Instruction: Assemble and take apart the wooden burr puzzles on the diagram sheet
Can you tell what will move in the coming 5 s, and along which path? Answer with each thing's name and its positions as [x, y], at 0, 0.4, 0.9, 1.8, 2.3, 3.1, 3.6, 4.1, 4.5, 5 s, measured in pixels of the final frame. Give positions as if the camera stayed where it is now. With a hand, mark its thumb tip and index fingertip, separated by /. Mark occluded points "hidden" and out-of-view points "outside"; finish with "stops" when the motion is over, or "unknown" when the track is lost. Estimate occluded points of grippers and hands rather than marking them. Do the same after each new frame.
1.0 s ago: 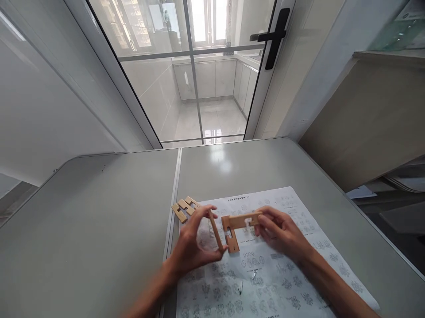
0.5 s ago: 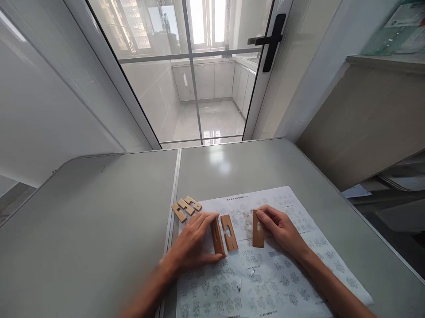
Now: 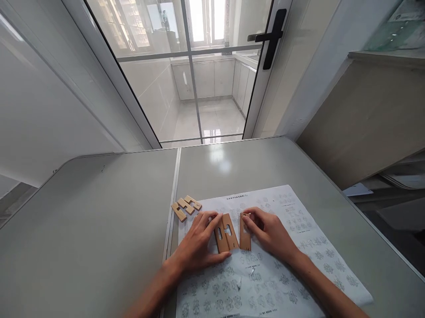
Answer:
brown wooden puzzle plank with closed slot: [220, 236] [222, 240] [225, 246] [188, 255] [191, 249] [188, 243] [182, 245] stops
brown wooden puzzle plank with narrow notch: [230, 232] [232, 234] [232, 240] [193, 246] [196, 238] [191, 233] [185, 233] stops
brown wooden puzzle plank with side opening: [245, 231] [242, 234] [240, 235] [200, 237] [202, 229] [195, 224] [191, 223] stops
left hand: [226, 253]/[227, 215] [235, 258]/[232, 213] [239, 256]/[237, 220] [204, 251]/[185, 227] [208, 241]/[189, 214] [201, 231]/[184, 214] [164, 210]/[161, 205] [162, 198]/[163, 197] [162, 200]/[164, 198] [166, 201]/[168, 200]
right hand: [245, 216]/[243, 219] [245, 219]/[242, 219] [244, 224]/[240, 224] [244, 227]/[241, 228] [244, 226]/[242, 230] [245, 227]/[241, 230] [247, 226]/[244, 230] [247, 225]/[244, 229] stops

